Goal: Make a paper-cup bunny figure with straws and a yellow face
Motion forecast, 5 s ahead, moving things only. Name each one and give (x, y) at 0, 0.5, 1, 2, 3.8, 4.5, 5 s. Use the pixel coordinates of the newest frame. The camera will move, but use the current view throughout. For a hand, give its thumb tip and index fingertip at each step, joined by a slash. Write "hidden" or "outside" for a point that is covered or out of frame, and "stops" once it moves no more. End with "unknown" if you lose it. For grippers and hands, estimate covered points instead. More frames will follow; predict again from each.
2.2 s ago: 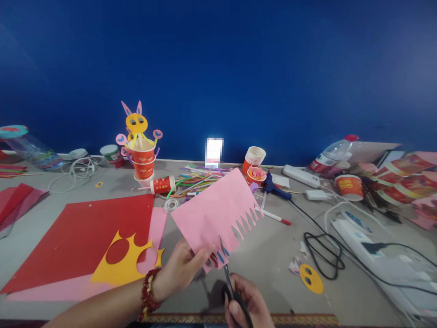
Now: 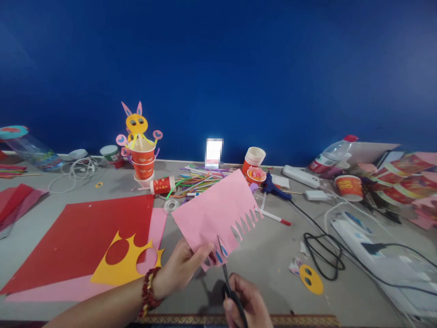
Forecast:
pink paper sheet: (216, 215) (212, 209) (213, 212) (208, 222) (203, 226) stops
black-handled scissors: (227, 283) (244, 280) (262, 277) hidden (228, 289) stops
small pink and blue paper ear cutout: (224, 250) hidden hidden hidden (237, 251) stops
left hand: (213, 242)/(219, 260) (211, 234)/(219, 246) (211, 237)/(215, 246) (206, 231)/(207, 230) (208, 230)/(210, 238) (209, 231)/(211, 249) (209, 231)/(211, 235)

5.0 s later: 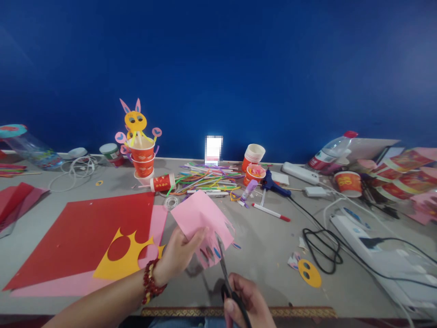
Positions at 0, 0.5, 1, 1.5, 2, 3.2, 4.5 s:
pink paper sheet: (203, 222) (202, 223) (203, 222) (203, 221) (199, 213) (194, 203) (197, 205)
black-handled scissors: (227, 282) (227, 283) (227, 284) (227, 283) (224, 271) (221, 254) (222, 258)
left hand: (209, 227)/(212, 231) (209, 226)/(214, 232) (209, 226)/(210, 246) (210, 225)/(209, 247) (207, 218)/(204, 236) (199, 206)/(198, 216) (201, 213)/(201, 225)
right hand: (228, 301)/(231, 305) (226, 298)/(234, 304) (225, 302)/(232, 302) (223, 301)/(235, 302) (219, 285)/(235, 286) (213, 266)/(233, 265) (214, 276)/(234, 268)

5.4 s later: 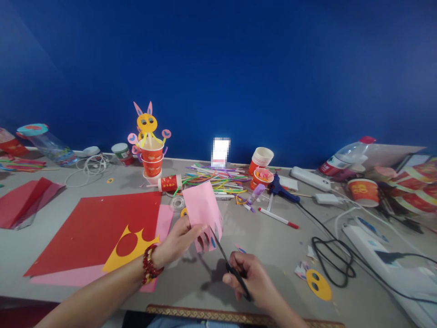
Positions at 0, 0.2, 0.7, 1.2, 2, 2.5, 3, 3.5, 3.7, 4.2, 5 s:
black-handled scissors: (228, 264) (229, 264) (230, 272) stops
right hand: (222, 278)/(239, 275) (224, 277)/(240, 275) (234, 294)/(242, 289) (232, 292)/(238, 288) (230, 291)/(240, 287) (230, 291)/(240, 286) (230, 290)/(243, 286) (229, 290)/(242, 286) (231, 293)/(238, 287) (228, 289)/(236, 287) (227, 286)/(234, 286)

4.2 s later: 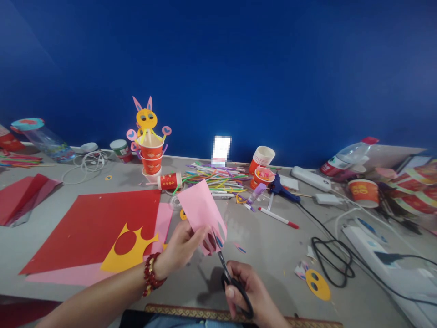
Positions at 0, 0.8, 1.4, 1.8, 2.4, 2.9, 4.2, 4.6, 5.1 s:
black-handled scissors: (227, 272) (227, 273) (227, 271) (226, 271) (226, 271) (225, 272) (229, 275) (257, 254) (246, 248)
left hand: (212, 225)/(216, 242) (212, 224)/(217, 242) (211, 224)/(218, 240) (211, 224)/(218, 240) (211, 225)/(216, 245) (212, 227)/(219, 240) (211, 224)/(219, 238) (212, 229)/(221, 247) (212, 235)/(215, 245)
right hand: (228, 290)/(236, 287) (227, 287)/(233, 286) (226, 285)/(235, 285) (225, 286)/(232, 286) (223, 285)/(232, 285) (222, 287)/(233, 285) (231, 298)/(238, 292) (237, 261)/(238, 256) (230, 245)/(233, 242)

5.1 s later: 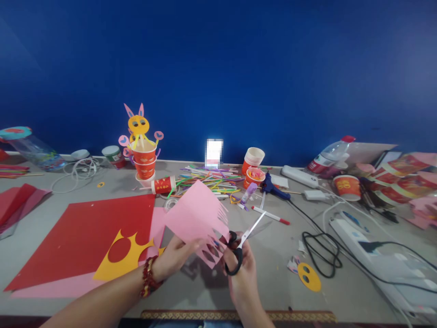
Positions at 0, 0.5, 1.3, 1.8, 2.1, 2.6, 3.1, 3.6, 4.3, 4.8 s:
pink paper sheet: (197, 219) (190, 207) (211, 195) stops
black-handled scissors: (239, 245) (261, 250) (268, 252) (252, 255) (241, 246) (229, 258) (230, 275) (228, 271) (232, 266) (230, 244)
small pink and blue paper ear cutout: (222, 240) (232, 245) (239, 243) (219, 249) (217, 253) (212, 259) (213, 247) (212, 246) (211, 246) (208, 244)
left hand: (205, 235)/(210, 245) (186, 213)/(187, 214) (208, 207)/(207, 197) (221, 237)/(216, 244) (222, 244)/(215, 247) (216, 247)/(210, 249) (215, 249)/(211, 249) (212, 252)/(211, 249) (215, 248)/(209, 247) (215, 244)/(212, 244)
right hand: (224, 243)/(227, 241) (239, 248)/(246, 247) (249, 248)/(253, 248) (232, 249)/(234, 250) (219, 252)/(228, 246) (226, 277)/(230, 274) (228, 292)/(237, 284) (224, 289)/(237, 283) (224, 277)/(242, 276) (246, 258)/(237, 246)

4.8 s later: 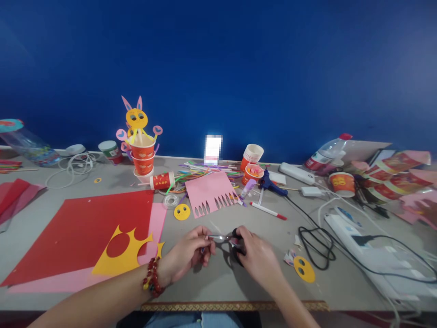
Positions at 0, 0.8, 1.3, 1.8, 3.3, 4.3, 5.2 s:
black-handled scissors: (228, 239) (232, 236) (218, 238) (231, 247) (226, 262) (238, 237) (232, 267)
small pink and blue paper ear cutout: (208, 239) (208, 241) (215, 240) (213, 247) (207, 255) (217, 248) (214, 241)
left hand: (215, 239)/(211, 239) (215, 241)/(211, 241) (216, 236)/(215, 251) (214, 237)/(212, 249) (214, 243)/(208, 259) (217, 250)/(212, 254) (214, 244)/(212, 248)
right hand: (244, 252)/(236, 240) (238, 249)/(235, 240) (219, 250)/(220, 239) (221, 255)/(230, 258) (222, 274)/(235, 275) (216, 249)/(227, 240) (232, 283)/(239, 281)

